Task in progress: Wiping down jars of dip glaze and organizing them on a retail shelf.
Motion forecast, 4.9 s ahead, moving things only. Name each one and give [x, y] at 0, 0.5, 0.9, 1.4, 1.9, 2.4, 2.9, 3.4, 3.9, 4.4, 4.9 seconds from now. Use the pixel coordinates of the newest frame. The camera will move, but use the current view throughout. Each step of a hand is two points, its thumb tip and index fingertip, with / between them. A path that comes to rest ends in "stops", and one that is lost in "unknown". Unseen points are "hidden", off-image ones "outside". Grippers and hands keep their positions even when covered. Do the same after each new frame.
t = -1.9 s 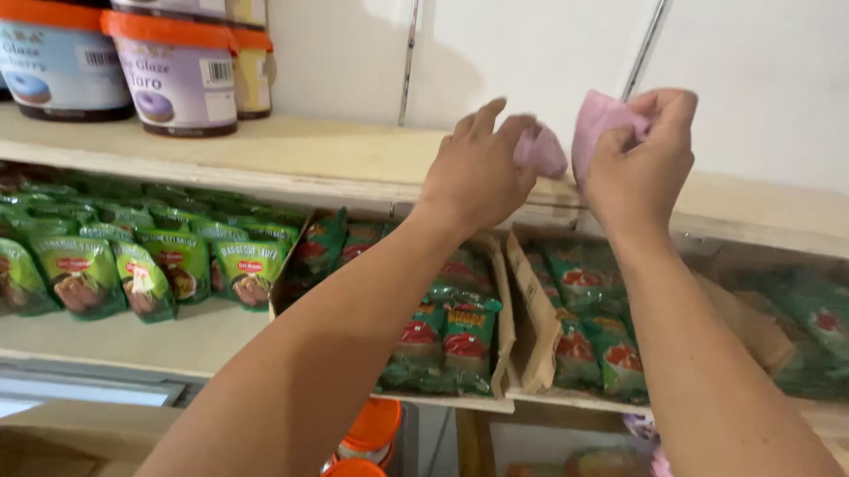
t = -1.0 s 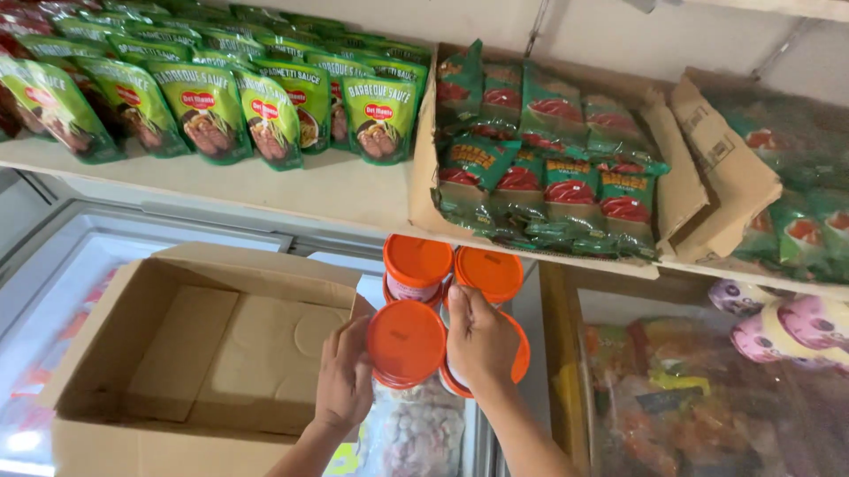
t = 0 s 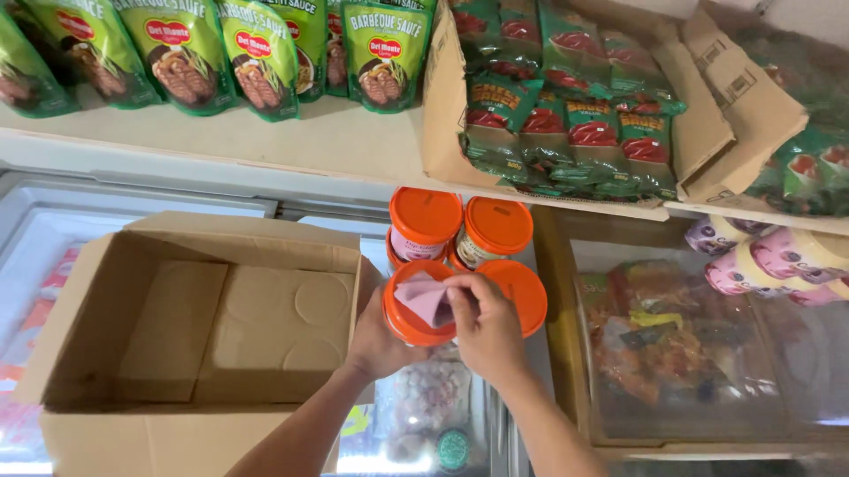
pink wiping cloth: [424, 299] [439, 343] [390, 347] [515, 296] [538, 320] [528, 307] [521, 369] [568, 347] [455, 272] [496, 281] [565, 336]
pink strawberry dip glaze tub with orange lid: [424, 306] [438, 373] [414, 348] [428, 340] [414, 327] [475, 334] [509, 307] [509, 283] [464, 310] [458, 310] [493, 216]
left hand: [435, 337]/[409, 279] [437, 410]/[439, 335] [445, 395]/[438, 307] [434, 378]/[422, 297] [435, 347]/[412, 302] [491, 350]/[468, 306] [483, 309]/[520, 302] [539, 312]/[509, 274] [497, 352]/[458, 270] [469, 378]/[446, 273] [439, 189]/[500, 186]
right hand: [453, 291]/[453, 284] [441, 280]/[440, 270] [384, 387]/[388, 308] [558, 290]/[539, 266] [543, 338]/[516, 304] [535, 305]/[511, 281] [576, 355]/[578, 312] [546, 316]/[514, 295] [495, 266]/[488, 246] [499, 301]/[477, 269] [550, 281]/[561, 216]

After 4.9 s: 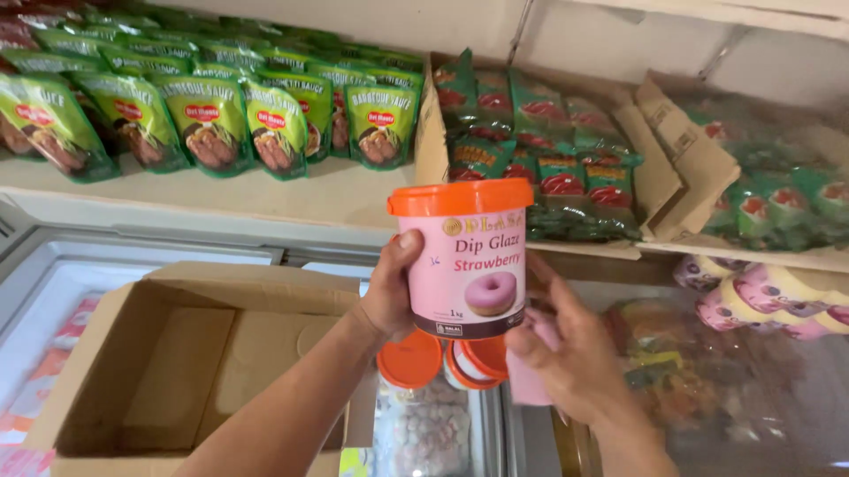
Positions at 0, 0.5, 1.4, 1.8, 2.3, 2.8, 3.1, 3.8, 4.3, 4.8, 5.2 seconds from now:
pink wiping cloth: [532, 362] [577, 145] outside [426, 2] outside outside outside outside outside outside [425, 232]
pink strawberry dip glaze tub with orange lid: [464, 258] outside outside outside outside outside outside outside outside stops
left hand: [416, 238]/[473, 232] outside outside outside outside outside outside outside outside outside [431, 224]/[436, 199]
right hand: [514, 312]/[524, 256] [556, 60]/outside outside outside outside outside outside outside outside [484, 49]/outside [435, 239]/[433, 170]

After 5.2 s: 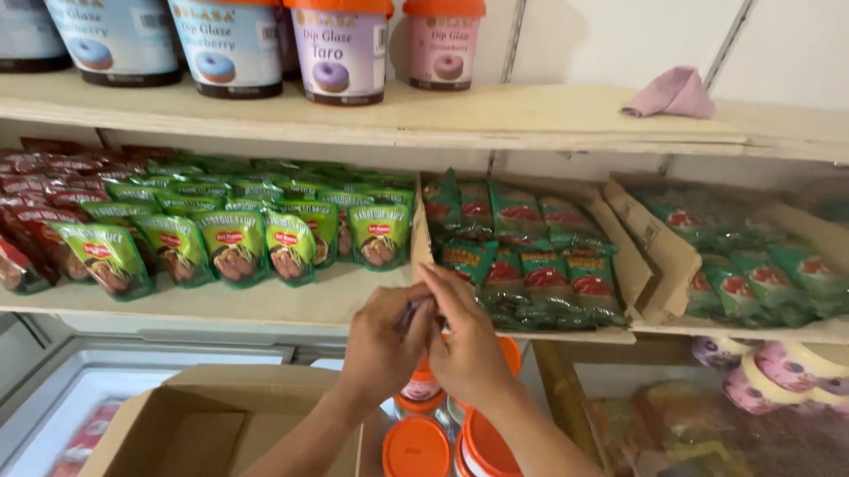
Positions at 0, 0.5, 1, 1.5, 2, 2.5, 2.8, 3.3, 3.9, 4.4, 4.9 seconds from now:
pink wiping cloth: [422, 315] [407, 435] [407, 459] outside [439, 394] [437, 383] [480, 368] [475, 358] [462, 368] [519, 313] [519, 342]
pink strawberry dip glaze tub with orange lid: [417, 449] [418, 450] [424, 459] outside [444, 428] [452, 390] [467, 400] [455, 394] [448, 370] [453, 404] [451, 351]
left hand: [426, 308]/[429, 287] outside/[381, 467] outside [399, 474]/[434, 460] [398, 407]/[443, 375] [382, 380]/[438, 348] [409, 380]/[460, 348] [399, 372]/[452, 347] [397, 369]/[458, 358] [452, 394]/[458, 362] [469, 368]/[435, 333]
right hand: [431, 321]/[424, 264] [410, 463]/[410, 415] outside/[414, 446] outside [443, 434]/[458, 379] [472, 447]/[458, 410] [490, 385]/[489, 362] [481, 374]/[490, 366] [435, 417]/[458, 351] [502, 350]/[498, 327] [466, 373]/[508, 331]

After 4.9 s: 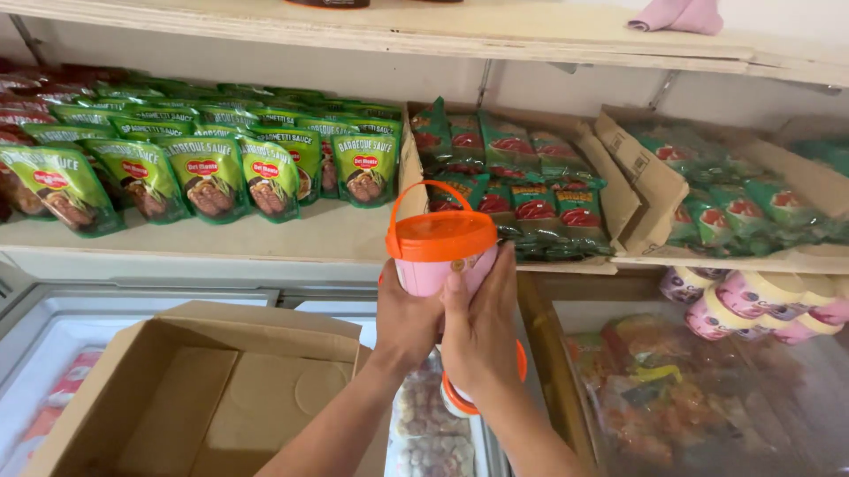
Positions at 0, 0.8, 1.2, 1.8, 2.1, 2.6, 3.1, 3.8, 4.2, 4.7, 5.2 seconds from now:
pink wiping cloth: [511, 252] [509, 294] [473, 323] [554, 225] [610, 159] [601, 34] [521, 47] outside outside hidden hidden
pink strawberry dip glaze tub with orange lid: [443, 261] [446, 237] [460, 216] [574, 166] [580, 87] outside outside outside outside outside outside
left hand: [461, 277]/[426, 250] [426, 233]/[452, 229] [480, 240]/[436, 193] [508, 190]/[542, 156] [536, 118]/[519, 75] outside [466, 23]/[428, 34] [479, 92]/[438, 36] [497, 79]/[433, 41] [489, 84]/[448, 41] [487, 79]/[447, 36]
right hand: [460, 276]/[501, 239] [532, 276]/[503, 254] [494, 312]/[472, 289] [659, 109]/[576, 127] [655, 68]/[608, 70] outside [474, 9]/outside outside outside outside outside

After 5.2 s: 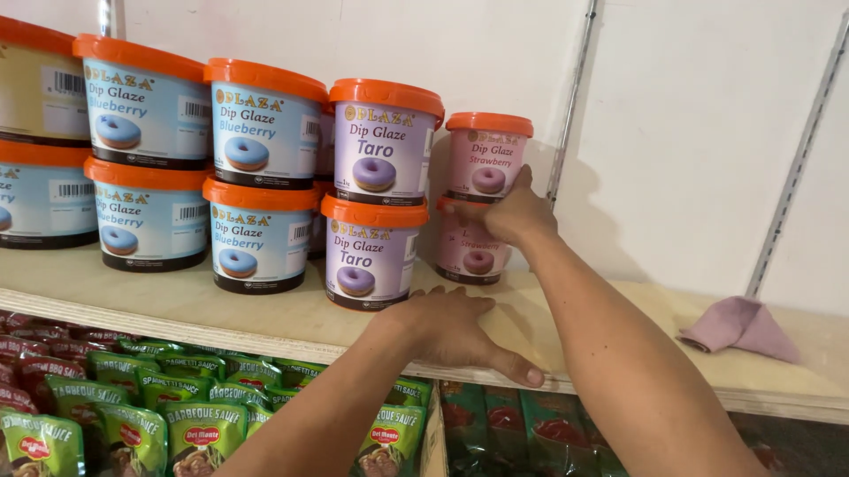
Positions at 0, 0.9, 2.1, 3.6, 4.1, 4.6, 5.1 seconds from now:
pink wiping cloth: hidden [502, 294] outside outside stops
pink wiping cloth: [740, 329] [740, 329] outside outside outside outside outside
left hand: [527, 388]/[482, 299] [524, 346]/[458, 235] outside outside outside outside outside
right hand: [444, 211]/[519, 180] [493, 266]/[495, 265] outside outside outside outside outside

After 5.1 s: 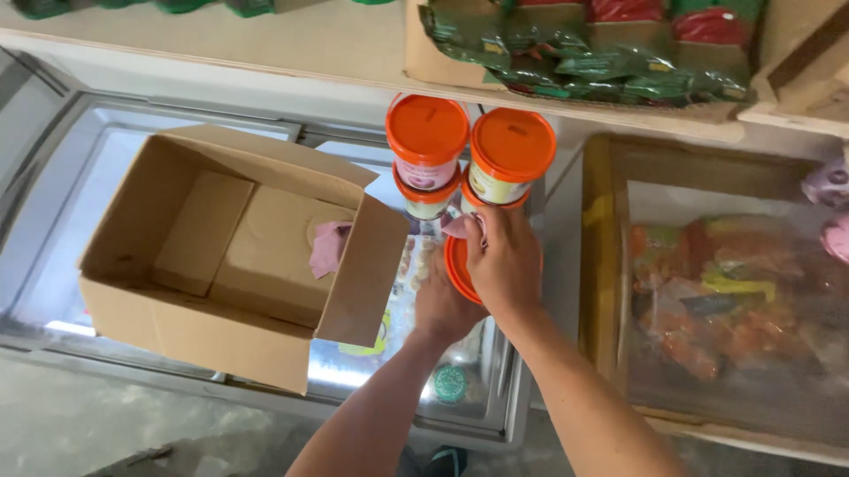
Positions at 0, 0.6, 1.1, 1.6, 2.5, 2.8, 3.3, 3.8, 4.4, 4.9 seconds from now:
pink wiping cloth: [463, 227] [481, 228] [526, 252] [472, 246] [577, 265] [594, 242] [523, 280] [536, 301] [567, 269] [609, 226]
pink strawberry dip glaze tub with orange lid: [475, 265] [482, 265] [489, 265] [486, 267] [492, 232] [532, 258] [512, 230] [547, 226] [575, 287] [594, 295]
left hand: [499, 304]/[456, 241] [503, 307]/[462, 241] [497, 307]/[464, 241] [497, 311]/[464, 250] [518, 267]/[468, 203] [548, 273]/[518, 218] [535, 235]/[502, 210] [573, 238]/[522, 174] [588, 341]/[548, 222] [605, 347]/[587, 215]
right hand: [468, 221]/[481, 210] [490, 232]/[497, 221] [530, 265]/[540, 241] [492, 262]/[476, 241] [621, 293]/[631, 242] [612, 235]/[606, 198] [533, 284]/[552, 231] [555, 279]/[534, 265] [567, 214]/[575, 153] [610, 238]/[694, 129]

